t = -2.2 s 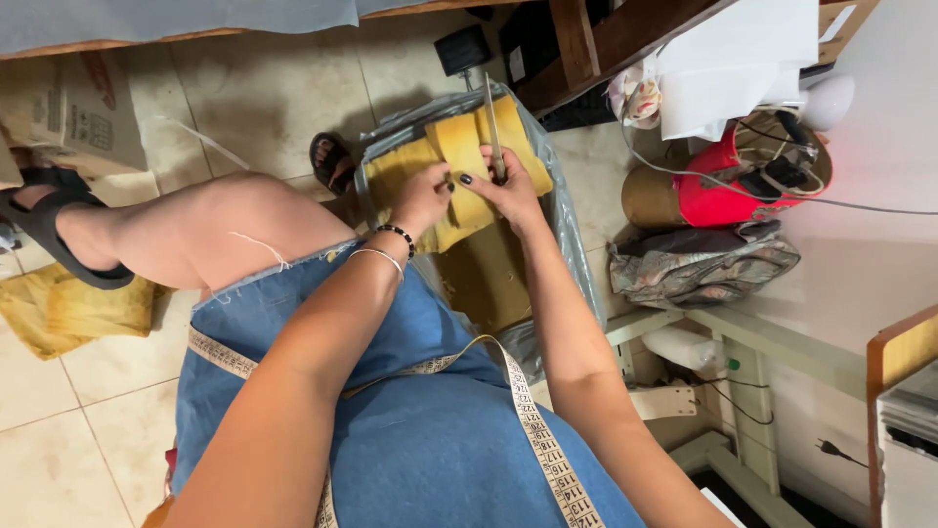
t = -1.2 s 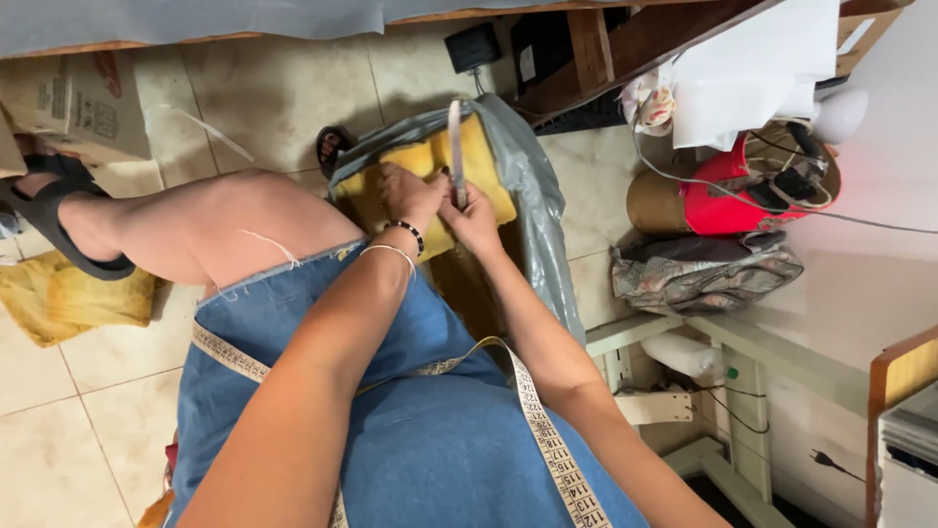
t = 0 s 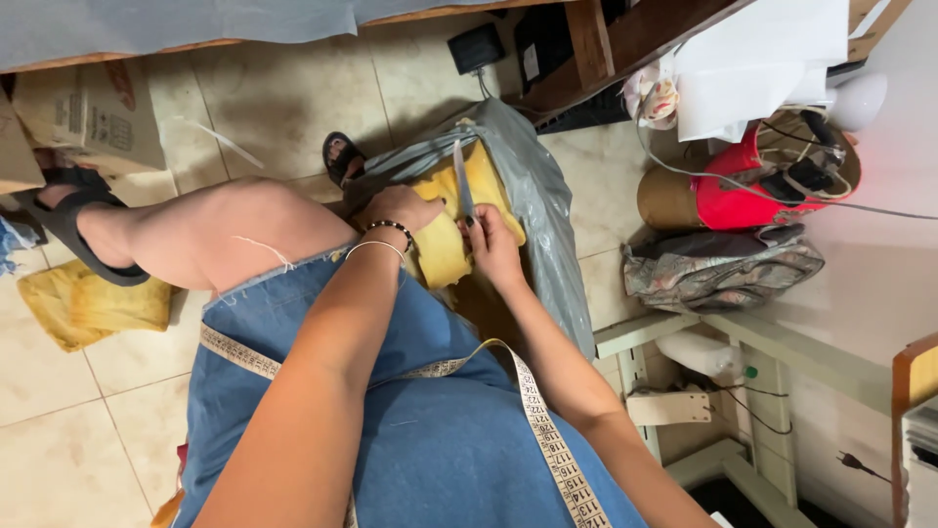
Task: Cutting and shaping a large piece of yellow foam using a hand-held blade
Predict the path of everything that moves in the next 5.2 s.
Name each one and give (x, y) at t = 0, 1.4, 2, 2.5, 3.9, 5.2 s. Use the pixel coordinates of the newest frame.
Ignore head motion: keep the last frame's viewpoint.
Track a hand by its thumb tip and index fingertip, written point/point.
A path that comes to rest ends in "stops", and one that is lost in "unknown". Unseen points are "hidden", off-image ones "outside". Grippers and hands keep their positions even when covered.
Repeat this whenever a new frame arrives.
knife with long steel blade: (463, 188) (524, 154) (509, 157) (495, 159) (523, 133) (350, 127)
large yellow foam piece: (451, 208) (487, 193) (454, 172) (427, 180) (443, 175) (410, 173)
left hand: (443, 197)/(411, 209) (478, 208)/(476, 174) (479, 163)/(449, 152) (433, 175)/(404, 157) (445, 149)/(443, 160) (399, 187)/(395, 199)
right hand: (469, 221)/(464, 214) (515, 194)/(524, 176) (474, 177)/(473, 179) (460, 186)/(452, 170) (521, 183)/(543, 159) (406, 177)/(384, 160)

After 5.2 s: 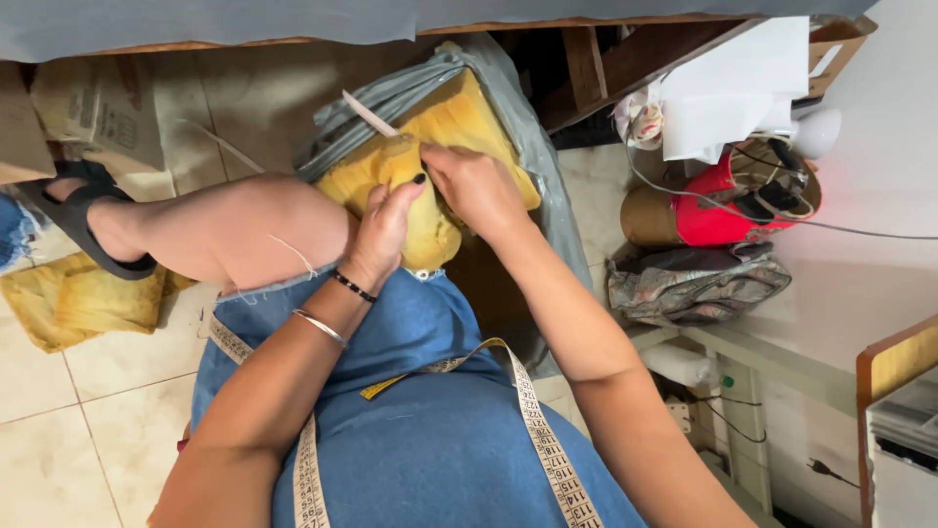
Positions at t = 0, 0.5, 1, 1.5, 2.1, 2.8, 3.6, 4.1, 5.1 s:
knife with long steel blade: (381, 123) (426, 172) (463, 245) (537, 252) (509, 155) (508, 114) (497, 124) (515, 137) (507, 264)
large yellow foam piece: (432, 169) (428, 162) (451, 186) (470, 176) (478, 209) (470, 187) (445, 194) (464, 182) (482, 191)
left hand: (423, 180)/(416, 193) (425, 170)/(424, 185) (411, 165)/(412, 175) (485, 165)/(477, 170) (491, 217)/(466, 221) (455, 181)/(451, 155) (453, 180)/(435, 196) (454, 171)/(443, 177) (459, 171)/(450, 168)
right hand: (430, 171)/(410, 154) (450, 205)/(429, 186) (482, 288)/(470, 263) (553, 297)/(549, 265) (526, 193)/(538, 165) (502, 159)/(518, 143) (495, 169)/(510, 153) (531, 180)/(530, 149) (525, 289)/(517, 255)

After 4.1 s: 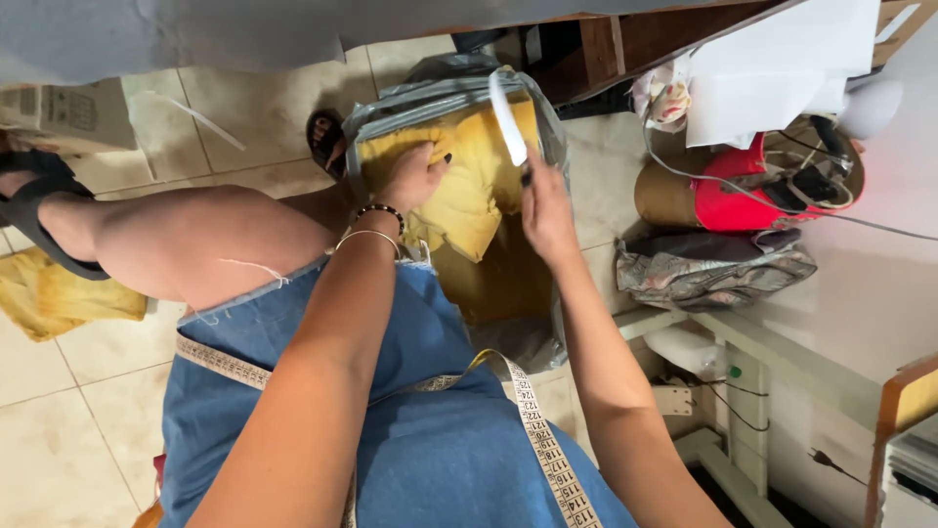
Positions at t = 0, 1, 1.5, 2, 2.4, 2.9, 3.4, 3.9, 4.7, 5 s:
knife with long steel blade: (510, 129) (499, 271) (485, 154) (441, 134) (498, 150) (500, 149) (508, 130) (470, 231) (485, 103) (507, 88)
large yellow foam piece: (454, 173) (476, 181) (468, 172) (433, 163) (451, 158) (464, 142) (461, 145) (474, 150) (464, 153) (471, 151)
left hand: (443, 161)/(431, 166) (449, 159)/(441, 153) (451, 182)/(428, 154) (470, 200)/(404, 193) (447, 202)/(413, 155) (472, 172)/(439, 157) (442, 175)/(431, 160) (449, 176)/(435, 163) (453, 187)/(436, 176) (453, 183)/(443, 174)
right hand: (528, 180)/(528, 144) (518, 298)/(509, 262) (464, 177)/(470, 159) (428, 175)/(437, 149) (476, 174)/(475, 166) (465, 182)/(471, 173) (507, 173)/(497, 176) (472, 251)/(473, 259) (476, 153)/(485, 145) (488, 137)/(502, 130)

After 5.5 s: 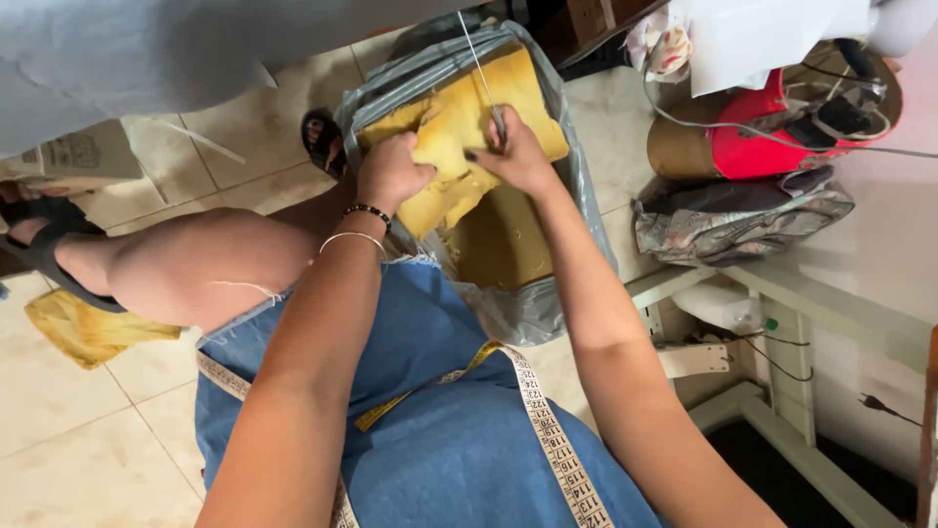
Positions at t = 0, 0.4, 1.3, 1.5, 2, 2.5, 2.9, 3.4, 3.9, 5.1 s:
knife with long steel blade: (484, 82) (457, 102) (453, 100) (442, 106) (486, 125) (468, 179) (522, 176) (467, 63) (494, 49) (453, 78)
large yellow foam piece: (463, 135) (444, 135) (444, 128) (439, 123) (449, 107) (458, 117) (453, 101) (459, 119) (478, 103) (458, 109)
left hand: (429, 163)/(418, 152) (486, 187)/(435, 182) (434, 173)/(416, 162) (450, 173)/(409, 165) (429, 156)/(417, 149) (436, 155)/(422, 148) (429, 145)/(414, 132) (449, 166)/(426, 173) (456, 178)/(439, 188) (443, 124)/(411, 138)
right hand: (470, 158)/(490, 136) (463, 175)/(475, 150) (438, 180)/(467, 136) (428, 184)/(461, 143) (498, 164)/(498, 129) (482, 218)/(470, 176) (531, 226)/(527, 194) (451, 104)/(470, 104) (476, 75)/(492, 81) (424, 131)/(450, 96)

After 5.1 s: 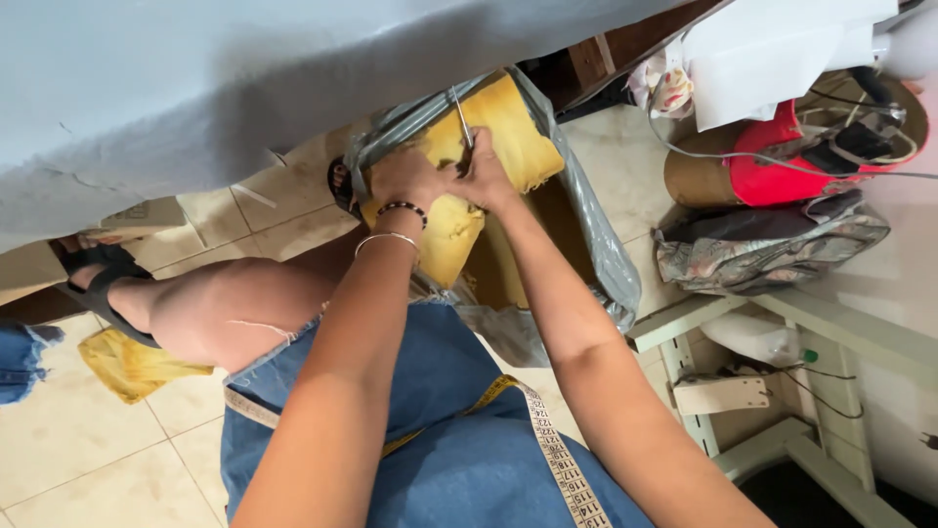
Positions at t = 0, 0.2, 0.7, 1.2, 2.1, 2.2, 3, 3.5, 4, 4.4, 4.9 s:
knife with long steel blade: (463, 126) (479, 124) (448, 153) (525, 234) (476, 134) (476, 124) (513, 95) hidden hidden hidden (500, 87)
large yellow foam piece: (469, 154) (471, 159) (480, 166) (473, 162) (496, 179) (488, 171) (534, 122) (532, 113) (549, 103) (506, 139) (520, 163)
smaller ragged yellow foam slab: (444, 238) (448, 244) (439, 233) (436, 232) (461, 254) (461, 250) (480, 249) (476, 240) (433, 268) (286, 255) (115, 435)
left hand: (454, 169)/(425, 182) (440, 183)/(426, 197) (432, 177)/(420, 179) (426, 171)/(416, 170) (470, 187)/(450, 193) (478, 196)/(452, 202) (466, 229)/(444, 248) (457, 233)/(438, 252) (438, 273)/(430, 294) (170, 233)/(234, 232) (94, 487)/(88, 478)
right hand: (437, 176)/(461, 142) (448, 183)/(472, 147) (484, 206)/(468, 177) (547, 279)/(531, 241) (480, 182)/(489, 165) (469, 171)/(482, 152) (495, 100)/(506, 93) (488, 97)/(502, 97) (509, 84)/(521, 75) (475, 109)/(489, 96) (479, 161)/(519, 132)

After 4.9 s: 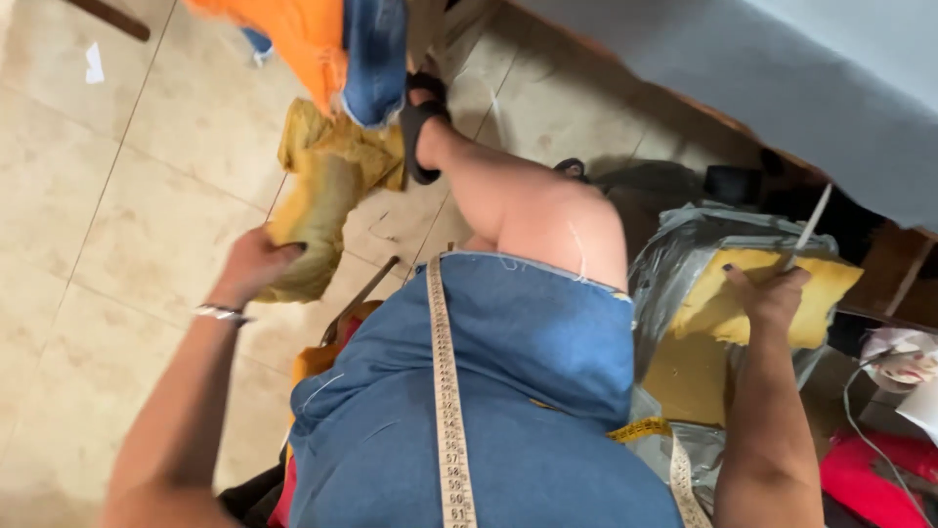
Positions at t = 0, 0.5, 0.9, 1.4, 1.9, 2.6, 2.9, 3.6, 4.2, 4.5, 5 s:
knife with long steel blade: (808, 232) (803, 232) (791, 230) (775, 228) (833, 315) (815, 324) (796, 288) (837, 325) (748, 271) (719, 225) (717, 345)
large yellow foam piece: (762, 296) (781, 293) (735, 254) (753, 264) (741, 264) (706, 286) (690, 269) (644, 260) (637, 264) stops
smaller ragged yellow foam slab: (311, 223) (338, 184) (335, 171) stops
large gray plastic bag: (711, 330) (711, 330) (711, 330) (696, 289) (688, 304) (665, 314) (652, 315) stops
left hand: (298, 251)/(291, 240) (318, 237)/(322, 204) (370, 236)/(371, 220) (661, 244)/(651, 248) (625, 230)/(626, 212) (644, 240)/(644, 217) (692, 252)/(671, 245) (690, 250)/(665, 253) (684, 257)/(661, 261) (682, 248)/(660, 252) (684, 257)/(664, 264)
right hand: (729, 266)/(783, 273) (737, 262)/(785, 268) (694, 232)/(733, 228) (717, 240)/(748, 245) (822, 310)/(831, 304) (766, 339)/(772, 351) (735, 301)/(750, 301) (805, 347)/(797, 336) (752, 312)/(756, 275) (733, 270)/(723, 241) (712, 392)/(720, 354)

